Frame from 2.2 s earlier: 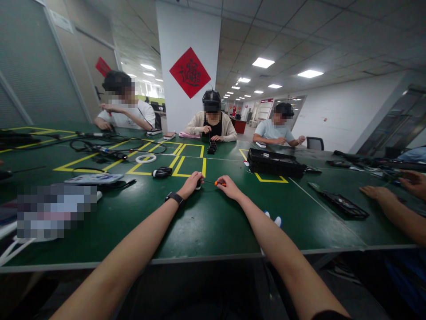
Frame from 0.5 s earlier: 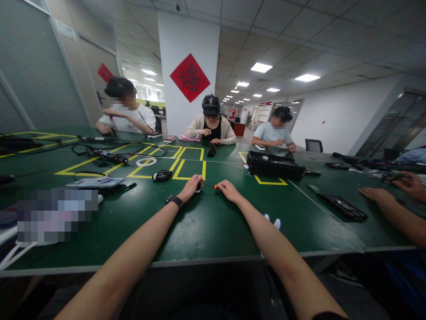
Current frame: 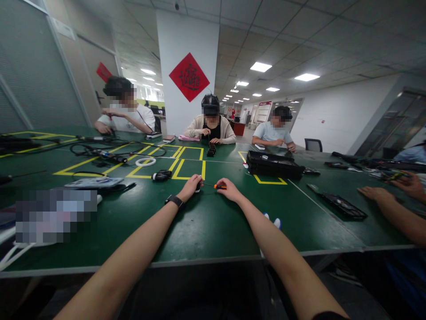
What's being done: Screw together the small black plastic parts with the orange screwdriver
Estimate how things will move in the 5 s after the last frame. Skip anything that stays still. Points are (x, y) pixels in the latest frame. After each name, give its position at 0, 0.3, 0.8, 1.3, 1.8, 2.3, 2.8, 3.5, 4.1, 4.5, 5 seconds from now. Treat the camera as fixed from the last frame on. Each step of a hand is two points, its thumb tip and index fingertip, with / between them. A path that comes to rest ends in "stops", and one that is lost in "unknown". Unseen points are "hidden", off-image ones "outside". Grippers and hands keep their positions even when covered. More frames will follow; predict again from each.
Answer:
right hand: (216, 190)/(216, 186) (218, 185)/(217, 189) (218, 188)/(217, 186) (216, 191)/(217, 185) (217, 191)/(217, 186) (218, 186)/(219, 181) (219, 177)/(219, 178) (218, 178)/(214, 179) (216, 182)/(215, 180) stops

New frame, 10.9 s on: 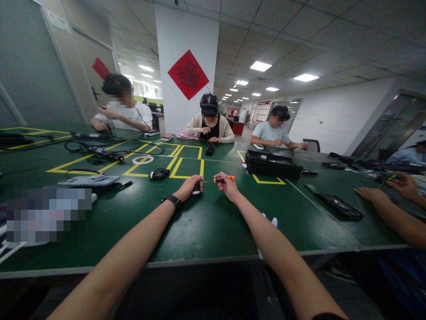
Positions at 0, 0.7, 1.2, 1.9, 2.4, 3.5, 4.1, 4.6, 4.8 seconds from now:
right hand: (222, 176)/(217, 178) (220, 178)/(219, 179) (220, 176)/(215, 179) (219, 180)/(219, 178) (215, 185)/(214, 188) (215, 187)/(215, 187) (214, 191)/(215, 184) (214, 188)/(216, 181) (217, 182)/(215, 188)

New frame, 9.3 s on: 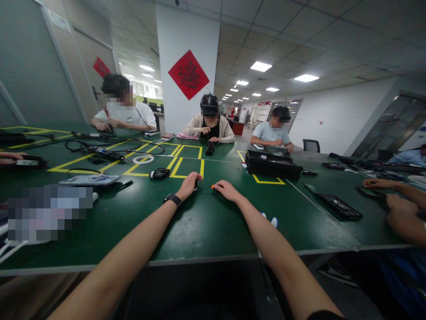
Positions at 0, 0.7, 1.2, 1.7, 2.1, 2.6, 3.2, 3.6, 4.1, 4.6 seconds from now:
left hand: (197, 173)/(202, 178) (205, 180)/(202, 181) stops

